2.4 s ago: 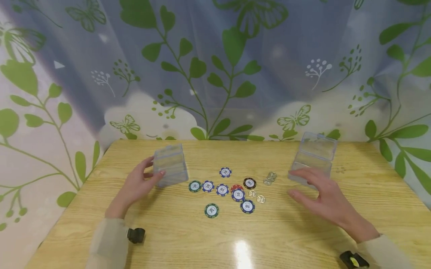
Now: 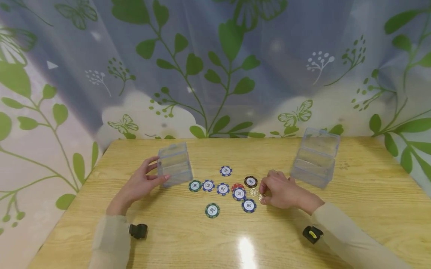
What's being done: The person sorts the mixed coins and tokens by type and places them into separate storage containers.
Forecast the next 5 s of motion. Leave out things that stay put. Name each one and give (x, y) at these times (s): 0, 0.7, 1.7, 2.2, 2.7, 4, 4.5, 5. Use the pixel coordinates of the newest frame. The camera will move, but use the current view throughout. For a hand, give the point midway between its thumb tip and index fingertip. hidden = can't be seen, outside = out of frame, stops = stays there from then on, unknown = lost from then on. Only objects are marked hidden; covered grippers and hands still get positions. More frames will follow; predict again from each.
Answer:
small gold coin: (261, 197) (261, 197) (263, 197) (259, 188) (252, 184) (214, 168) (197, 164) (187, 164)
right hand: (259, 197) (257, 195) (260, 197) (256, 189) (249, 184) (213, 168) (197, 164) (186, 163)

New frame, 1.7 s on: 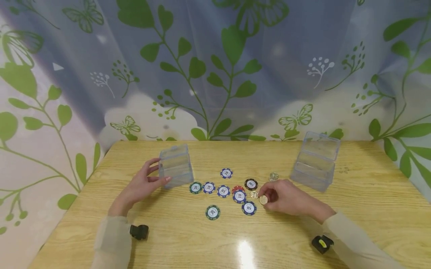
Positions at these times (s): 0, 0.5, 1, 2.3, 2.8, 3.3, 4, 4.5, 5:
small gold coin: (263, 200) (260, 191) (252, 186) (215, 170) (198, 166) (188, 165) (172, 177) stops
right hand: (260, 199) (256, 191) (249, 186) (214, 170) (198, 166) (187, 164) (187, 165) (187, 166) (187, 169)

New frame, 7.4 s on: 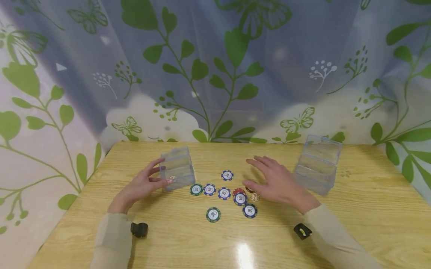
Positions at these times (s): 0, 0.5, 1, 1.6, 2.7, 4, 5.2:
small gold coin: hidden hidden hidden (276, 183) (274, 186) (275, 185) (257, 174)
right hand: (244, 169) (251, 173) (261, 185) (266, 185) (270, 184) (269, 185) (253, 173)

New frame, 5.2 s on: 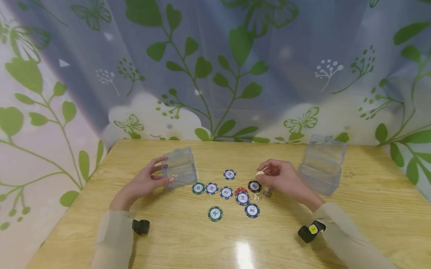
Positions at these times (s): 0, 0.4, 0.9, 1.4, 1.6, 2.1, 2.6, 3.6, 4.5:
small gold coin: (260, 173) (252, 170) (240, 168) (226, 166) (218, 166) (206, 164) (194, 162) (185, 180) (185, 180)
right hand: (255, 173) (248, 169) (236, 168) (223, 166) (216, 166) (204, 164) (194, 161) (190, 162) (194, 169)

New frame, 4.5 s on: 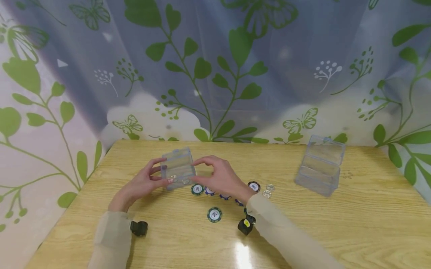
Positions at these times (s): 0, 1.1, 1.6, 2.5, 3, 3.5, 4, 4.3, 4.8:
right hand: (193, 169) (223, 169) (235, 169) (256, 174) (265, 182) (265, 185) stops

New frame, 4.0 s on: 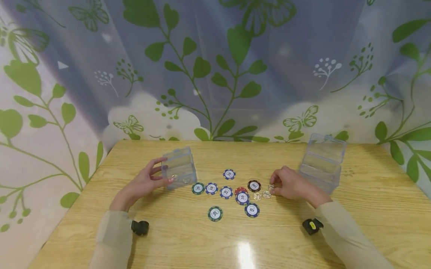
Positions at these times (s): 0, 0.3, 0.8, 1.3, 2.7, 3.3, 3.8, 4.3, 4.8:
small gold coin: (271, 188) (272, 189) (272, 188) (270, 188) (254, 178) (239, 172) (227, 168) (218, 168) (207, 165)
right hand: (267, 186) (269, 188) (267, 186) (265, 187) (251, 177) (238, 171) (226, 167) (217, 165) (207, 164)

